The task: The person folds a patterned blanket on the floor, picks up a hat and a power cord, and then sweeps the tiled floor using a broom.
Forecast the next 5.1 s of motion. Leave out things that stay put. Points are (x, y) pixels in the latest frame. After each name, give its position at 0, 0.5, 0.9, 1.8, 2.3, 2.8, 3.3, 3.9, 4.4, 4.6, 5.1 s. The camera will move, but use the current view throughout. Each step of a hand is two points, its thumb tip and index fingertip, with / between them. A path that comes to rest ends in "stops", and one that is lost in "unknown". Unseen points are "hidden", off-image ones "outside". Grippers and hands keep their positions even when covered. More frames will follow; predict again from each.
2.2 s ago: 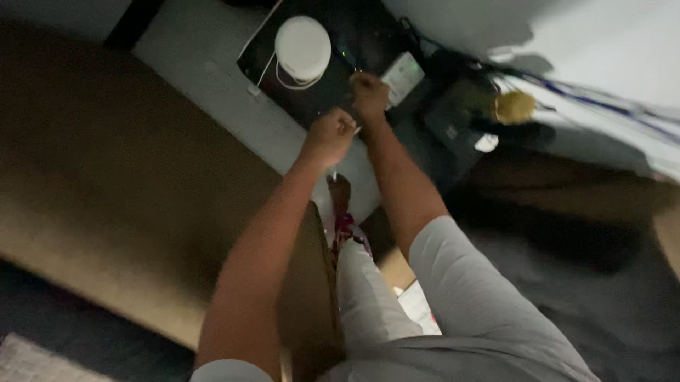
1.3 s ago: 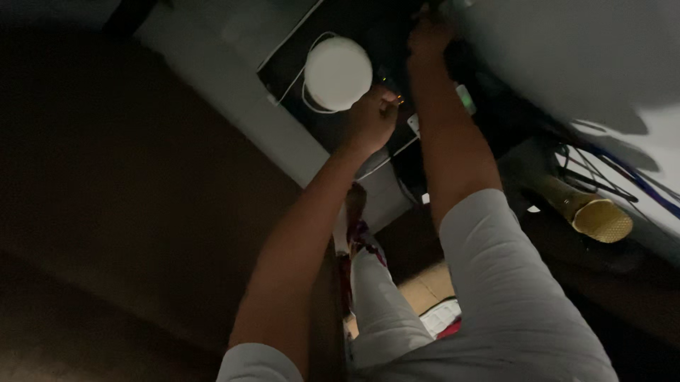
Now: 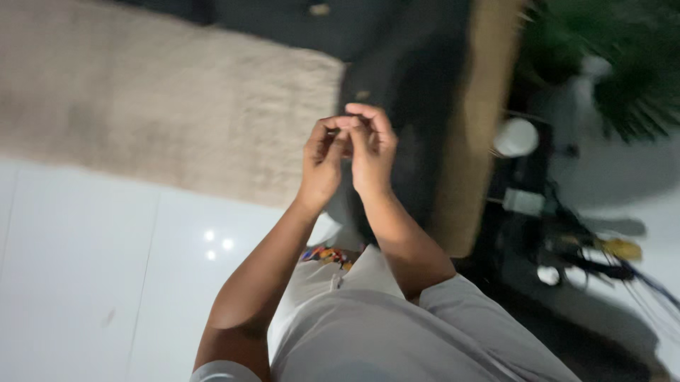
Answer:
small shiny scraps of litter: (346, 136) (65, 252) hidden hidden hidden hidden hidden hidden hidden hidden hidden
left hand: (344, 132)/(348, 122) (68, 264)/(72, 254) outside outside outside outside outside outside outside outside outside
right hand: (353, 120)/(351, 109) (63, 249)/(58, 247) outside outside outside outside outside outside outside outside outside

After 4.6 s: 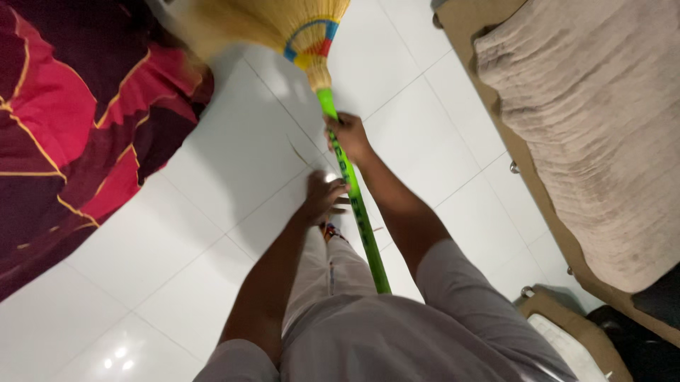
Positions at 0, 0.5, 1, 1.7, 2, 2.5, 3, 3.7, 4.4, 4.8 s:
straw broom with green handle: (324, 95) (251, 80) (270, 162) (294, 122) (305, 59) (266, 3) (407, 11) outside (474, 150) (440, 39)
left hand: (349, 186)/(352, 185) (268, 135)/(263, 141) (231, 176)/(233, 177) (229, 139)/(236, 142) (230, 102)/(239, 108) (276, 50)/(281, 56) (345, 40)/(346, 51) outside/(351, 6) (404, 61)/(398, 70) (435, 66)/(424, 71)
right hand: (325, 119)/(326, 126) (277, 205)/(272, 191) (246, 199)/(243, 199) (291, 150)/(285, 149) (242, 138)/(241, 136) (291, 47)/(287, 50) (404, 79)/(396, 79) (356, 21)/(354, 16) (422, 127)/(418, 123) (410, 86)/(407, 80)

